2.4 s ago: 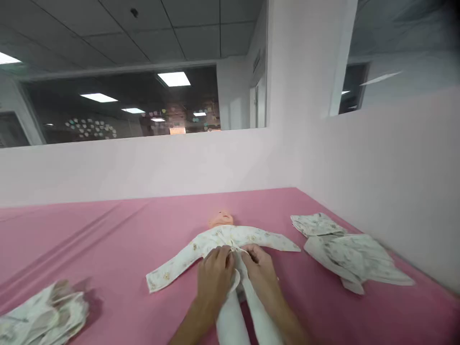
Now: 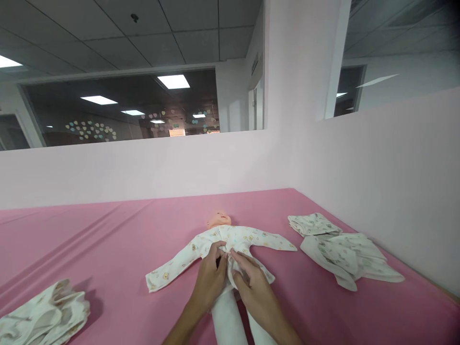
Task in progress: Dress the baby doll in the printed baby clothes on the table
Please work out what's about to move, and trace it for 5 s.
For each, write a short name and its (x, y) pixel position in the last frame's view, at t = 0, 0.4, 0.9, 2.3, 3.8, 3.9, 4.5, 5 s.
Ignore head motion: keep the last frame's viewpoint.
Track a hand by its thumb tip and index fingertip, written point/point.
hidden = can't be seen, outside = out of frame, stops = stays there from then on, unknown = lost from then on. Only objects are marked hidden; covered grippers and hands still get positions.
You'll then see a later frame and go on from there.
baby doll: (229, 273) (229, 273) (225, 269) (227, 258) stops
printed baby shirt: (226, 240) (226, 251) (227, 250) (229, 235) (229, 231) stops
left hand: (226, 251)/(229, 246) (202, 264)/(203, 270) (208, 254)/(207, 244) (202, 244)/(208, 242) (202, 247)/(212, 225) (201, 246)/(212, 225) (199, 244)/(211, 231) (202, 250)/(209, 233)
right hand: (235, 272)/(229, 251) (257, 268)/(253, 257) (245, 288)/(242, 280) (259, 242)/(254, 237) (254, 248)/(251, 226) (254, 246)/(251, 227) (254, 245)/(251, 232) (256, 252)/(250, 232)

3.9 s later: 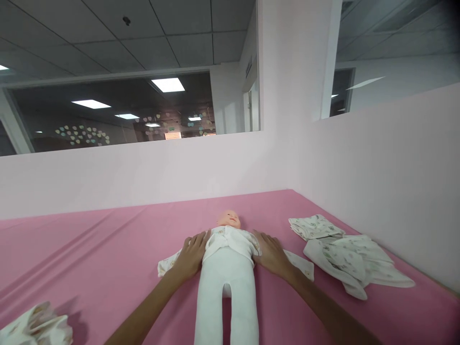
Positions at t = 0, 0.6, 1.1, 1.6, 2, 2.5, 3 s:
printed baby pants: (36, 328) (36, 328) (36, 328) (36, 328) (36, 328) (36, 328) outside
left hand: (199, 256)/(211, 233) (197, 254)/(210, 239) (200, 261)/(207, 242) (206, 261)/(208, 254) (208, 260)/(209, 256) (138, 305)/(132, 290) (67, 325)/outside
right hand: (256, 255)/(252, 233) (256, 253)/(252, 239) (258, 261)/(251, 240) (259, 259)/(254, 244) (259, 259)/(254, 246) (261, 260)/(257, 243) (265, 263)/(263, 250)

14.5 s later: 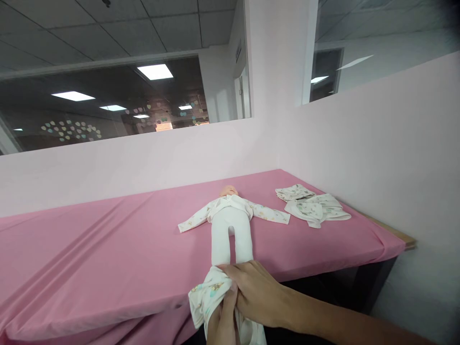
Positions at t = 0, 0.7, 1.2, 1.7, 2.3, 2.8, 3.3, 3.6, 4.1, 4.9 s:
printed baby pants: (219, 299) (221, 289) (231, 279) (225, 277) (223, 280) (228, 279) (219, 265) (229, 299) (228, 307) (229, 301)
right hand: (235, 288)/(220, 280) (231, 278)/(224, 281) (230, 259)/(229, 260) (225, 264)/(220, 262) (230, 285)/(230, 262) (239, 299)/(239, 294) (244, 311)/(233, 310) (239, 302)/(230, 304) (239, 293)/(223, 284) (255, 279)/(240, 282)

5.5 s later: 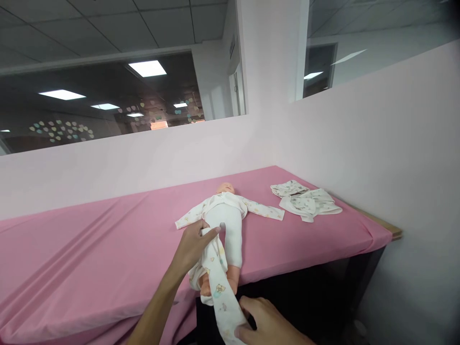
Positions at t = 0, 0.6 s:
printed baby pants: (217, 278) (224, 248)
left hand: (219, 226)/(207, 237) (200, 227)/(196, 220)
right hand: (242, 333)/(240, 322) (244, 217)/(244, 225)

